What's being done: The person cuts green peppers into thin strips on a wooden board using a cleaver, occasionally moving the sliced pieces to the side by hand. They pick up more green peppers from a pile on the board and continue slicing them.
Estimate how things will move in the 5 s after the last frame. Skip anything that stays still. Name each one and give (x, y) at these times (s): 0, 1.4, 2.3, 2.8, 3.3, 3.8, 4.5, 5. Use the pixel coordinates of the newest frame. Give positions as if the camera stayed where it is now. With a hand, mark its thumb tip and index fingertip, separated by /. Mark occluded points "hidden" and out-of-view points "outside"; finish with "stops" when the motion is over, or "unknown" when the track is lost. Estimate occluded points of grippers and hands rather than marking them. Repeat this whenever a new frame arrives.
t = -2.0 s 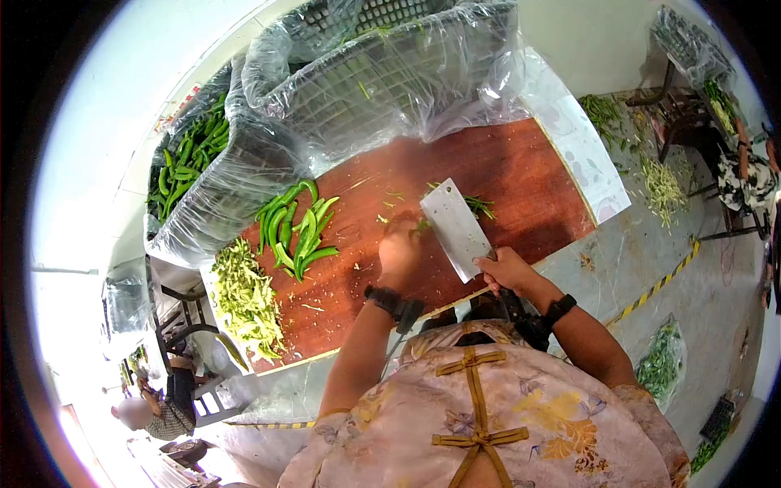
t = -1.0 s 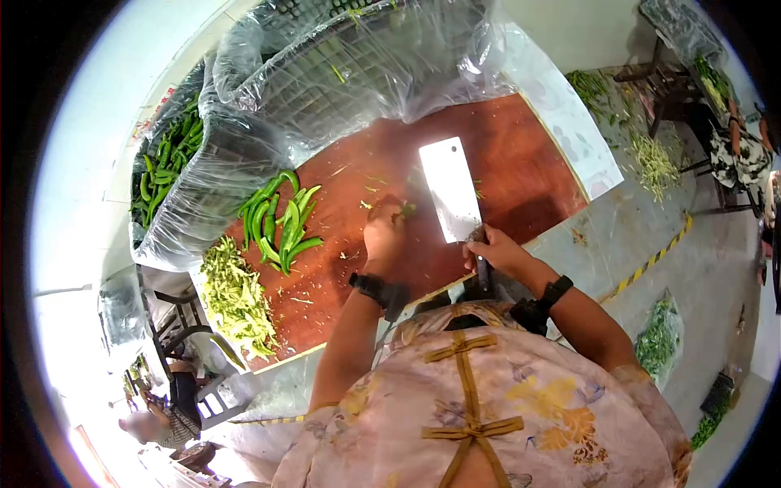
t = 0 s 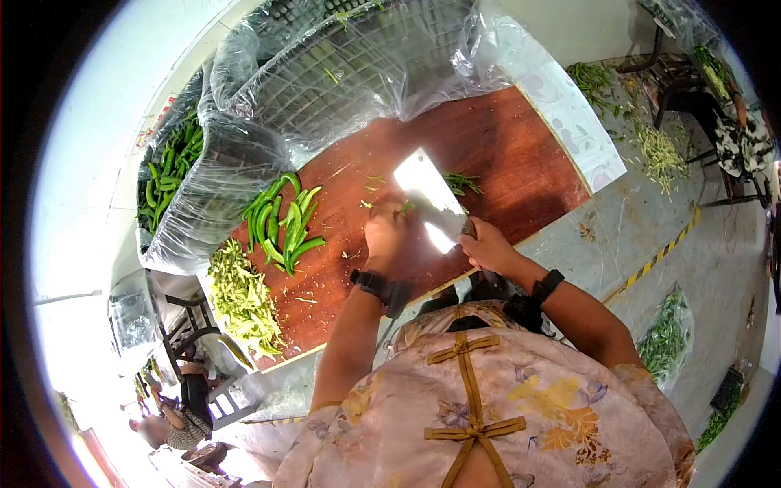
steel cleaver: (431, 199) (425, 198) (432, 209) (431, 210) (441, 222) (444, 228) (439, 229) (450, 208)
green pepper piece: (405, 206) (405, 210) (407, 213) (407, 213) (409, 220) (420, 227) (419, 232) (407, 209)
left hand: (401, 209)/(397, 206) (399, 211)/(398, 209) (399, 211)/(398, 210) (399, 211)/(399, 209) (407, 223)/(408, 216) (402, 228)/(405, 221) (403, 232)/(404, 221) (397, 213)/(395, 210)
right hand: (457, 235)/(459, 232) (449, 233)/(455, 231) (459, 240)/(464, 237) (459, 239)/(462, 237) (476, 248)/(482, 237) (490, 250)/(497, 239) (481, 250)/(491, 242) (489, 240)/(501, 231)

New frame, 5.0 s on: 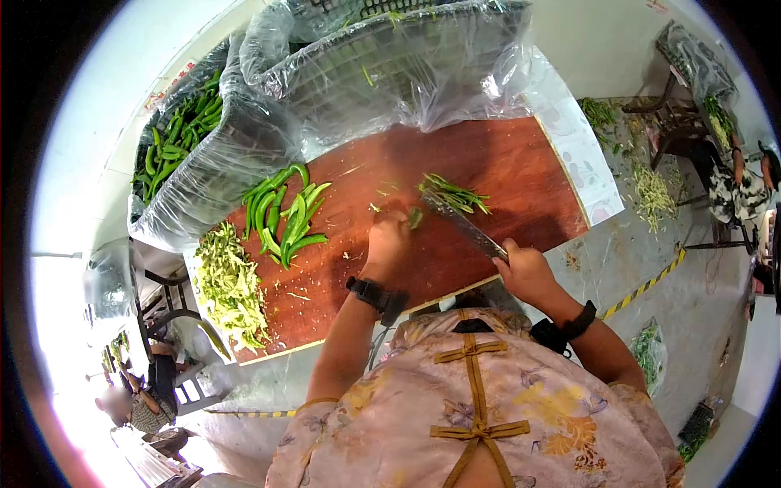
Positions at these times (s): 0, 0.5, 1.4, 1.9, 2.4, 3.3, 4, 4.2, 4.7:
steel cleaver: (463, 223) (460, 235) (458, 234) (465, 229) (433, 231) (413, 217) (430, 226) (412, 217) (434, 229)
green pepper piece: (414, 218) (392, 199) (355, 172) stops
green pepper piece: hidden hidden (380, 230) (409, 228) stops
left hand: (406, 220)/(404, 218) (377, 201)/(376, 195) (371, 234)/(373, 221) (418, 248)/(421, 228) (425, 242)/(429, 229) stops
right hand: (496, 259)/(508, 252) (494, 261)/(505, 254) (490, 263)/(501, 256) (494, 257)/(497, 248) (475, 252)/(479, 246) (452, 231)/(460, 230) (474, 249)/(478, 246) (456, 237)/(459, 235) (476, 253)/(482, 251)

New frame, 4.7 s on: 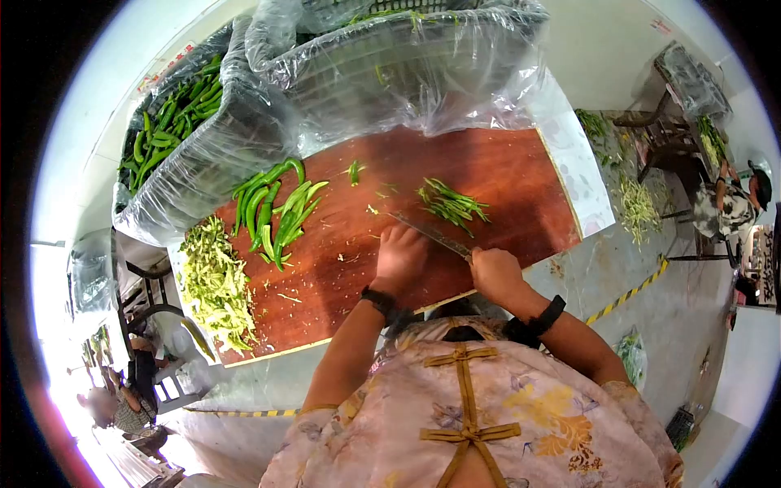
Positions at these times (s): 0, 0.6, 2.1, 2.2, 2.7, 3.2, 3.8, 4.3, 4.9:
steel cleaver: (433, 235) (419, 205) (427, 237) (426, 236) (436, 232) (425, 236) (429, 238) (409, 225) (432, 234)
right hand: (475, 261)/(480, 259) (456, 232)/(461, 232) (470, 264)/(475, 262) (470, 264)/(474, 263) (462, 250)/(471, 253) (464, 261)/(469, 260) (467, 264)/(475, 265) (449, 249)/(454, 249) (470, 262)/(477, 261)

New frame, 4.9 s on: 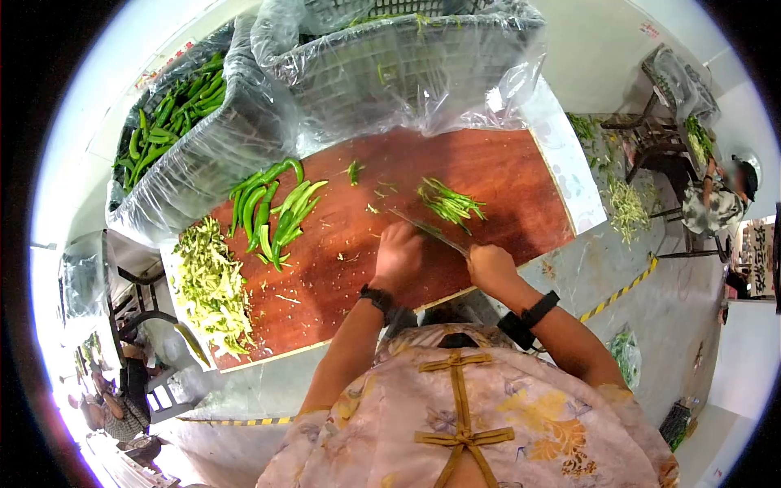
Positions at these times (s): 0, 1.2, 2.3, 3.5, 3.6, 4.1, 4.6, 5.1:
steel cleaver: (432, 232) (393, 217) (397, 224) (387, 220) (397, 216) (429, 240) (398, 219) (425, 241)
right hand: (469, 259)/(476, 258) (437, 237)/(440, 237) (442, 244)/(446, 244) (433, 236)/(439, 239) (437, 233)/(444, 236) (475, 260)/(479, 262) (441, 236)/(447, 237) (470, 259)/(476, 259)

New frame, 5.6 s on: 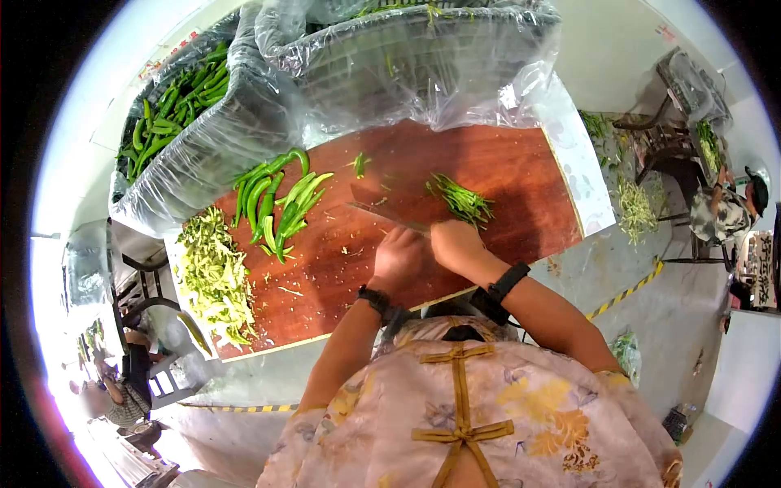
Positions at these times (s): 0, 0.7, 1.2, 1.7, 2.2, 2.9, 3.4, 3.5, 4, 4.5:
steel cleaver: (390, 217) (430, 240) (395, 219) (433, 212) (462, 214) (440, 238) (408, 216) (409, 214) (457, 221) (436, 240)
green pepper piece: (408, 233) (408, 238) (408, 235) (411, 234) (419, 227) (416, 233) (414, 230) (415, 230) (425, 231) (414, 234)
right hand: (437, 238)/(443, 241) (473, 263)/(481, 262) (438, 242)/(445, 245) (475, 242)/(482, 243) (499, 246)/(505, 248) (479, 270)/(485, 271) (452, 245)/(454, 242) (453, 245)/(455, 243) (490, 254)/(496, 253) (477, 267)/(482, 268)

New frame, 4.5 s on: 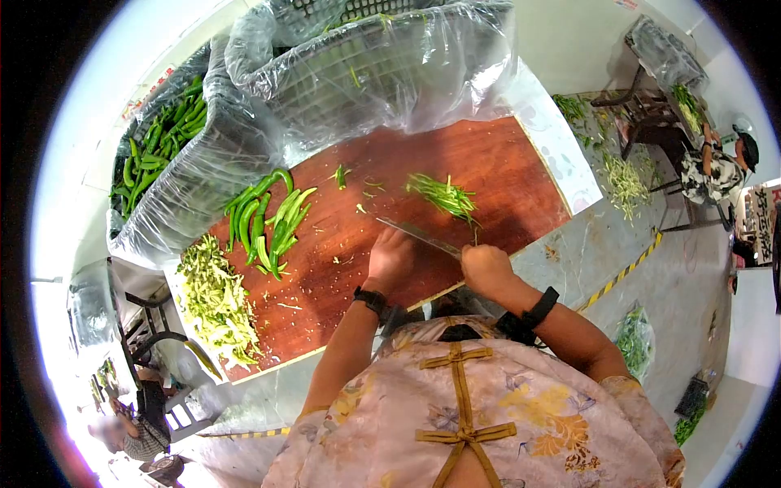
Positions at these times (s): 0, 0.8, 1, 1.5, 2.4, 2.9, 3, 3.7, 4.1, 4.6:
steel cleaver: (422, 238) (435, 216) (419, 233) (425, 232) (409, 231) (423, 217) (419, 225) (390, 219) (411, 218) (410, 228)
right hand: (466, 259)/(471, 259) (469, 242)/(478, 242) (462, 254)/(471, 254) (467, 253)/(476, 253) (456, 252)/(460, 253) (463, 240)/(471, 240) (462, 249)/(470, 248) (433, 241)/(438, 242) (453, 245)/(463, 246) (452, 254)/(463, 252)

